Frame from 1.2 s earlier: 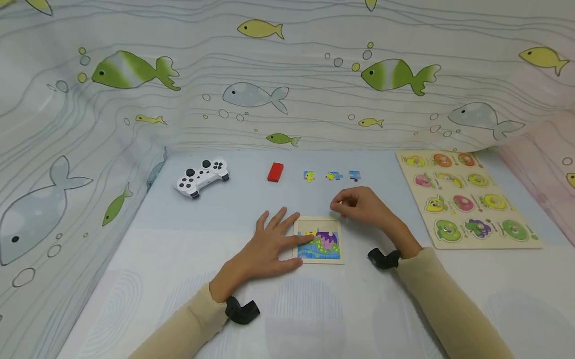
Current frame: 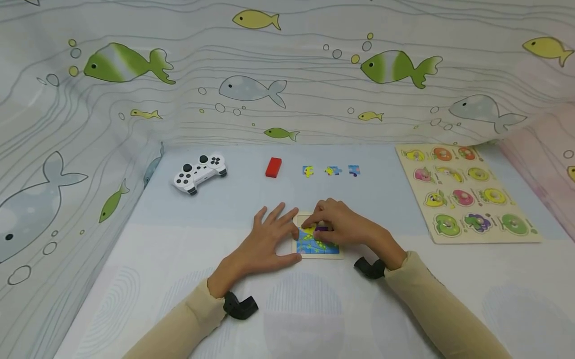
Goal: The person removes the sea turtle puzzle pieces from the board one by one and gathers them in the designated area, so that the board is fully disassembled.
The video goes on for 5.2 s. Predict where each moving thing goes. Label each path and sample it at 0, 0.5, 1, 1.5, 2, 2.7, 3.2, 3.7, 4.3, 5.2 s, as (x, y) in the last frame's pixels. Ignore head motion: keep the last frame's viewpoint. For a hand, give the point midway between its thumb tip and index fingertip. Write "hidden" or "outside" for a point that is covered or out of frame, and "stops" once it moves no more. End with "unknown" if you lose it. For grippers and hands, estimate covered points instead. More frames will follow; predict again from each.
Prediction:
blue and yellow jigsaw piece: (305, 234) (305, 234) (305, 234) (305, 234) (305, 235) (304, 235) (305, 234) (315, 208) (311, 192) (309, 191)
left hand: (293, 249) (295, 232) stops
right hand: (304, 234) (304, 234) (304, 234) (304, 235) (303, 235) (301, 235) (304, 234) (312, 208) (309, 192) (305, 192)

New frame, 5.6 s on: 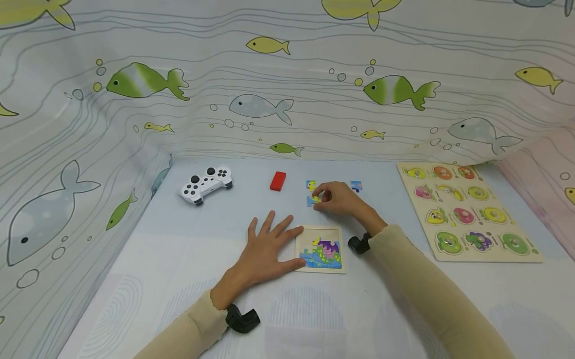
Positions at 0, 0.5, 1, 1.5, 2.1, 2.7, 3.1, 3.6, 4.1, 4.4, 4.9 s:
right hand: (309, 203) (308, 202) (308, 201) (309, 202) (315, 232) (315, 246) stops

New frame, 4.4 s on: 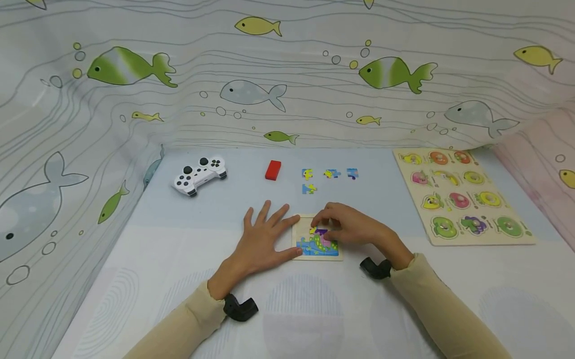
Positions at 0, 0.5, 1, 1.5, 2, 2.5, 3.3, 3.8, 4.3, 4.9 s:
green, yellow and purple jigsaw piece: (317, 235) (318, 235) (317, 234) (317, 234) (318, 234) (318, 229) (330, 212) (334, 203) (333, 195) (332, 192)
right hand: (313, 234) (312, 234) (309, 233) (309, 235) (308, 237) (312, 230) (326, 214) (329, 204) (328, 196) (326, 192)

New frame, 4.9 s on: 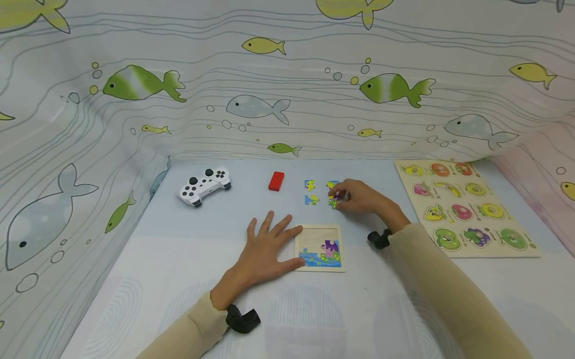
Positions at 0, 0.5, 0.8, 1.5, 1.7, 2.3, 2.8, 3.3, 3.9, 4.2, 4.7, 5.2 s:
right hand: (328, 202) (327, 201) (327, 201) (328, 200) (329, 205) (326, 227) (322, 242) (323, 247) stops

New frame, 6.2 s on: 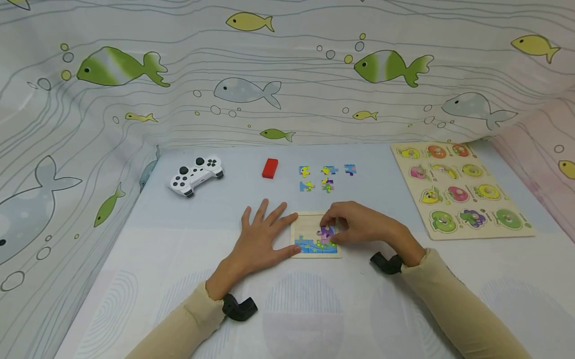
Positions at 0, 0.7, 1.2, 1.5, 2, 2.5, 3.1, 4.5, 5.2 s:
purple and pink jigsaw piece: (326, 232) (327, 230) (330, 221) (337, 211) (345, 203) (351, 195) (355, 190) (350, 185) (348, 183)
right hand: (321, 235) (321, 232) (326, 223) (333, 213) (340, 206) (347, 198) (352, 193) (347, 186) (341, 187)

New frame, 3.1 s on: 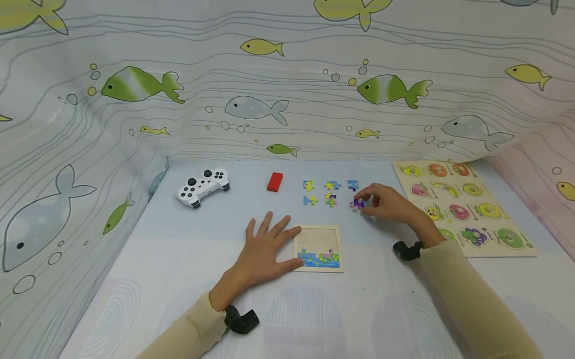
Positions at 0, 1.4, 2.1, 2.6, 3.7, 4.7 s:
right hand: (354, 207) (350, 200) (344, 200) (329, 221) (304, 259) (305, 262)

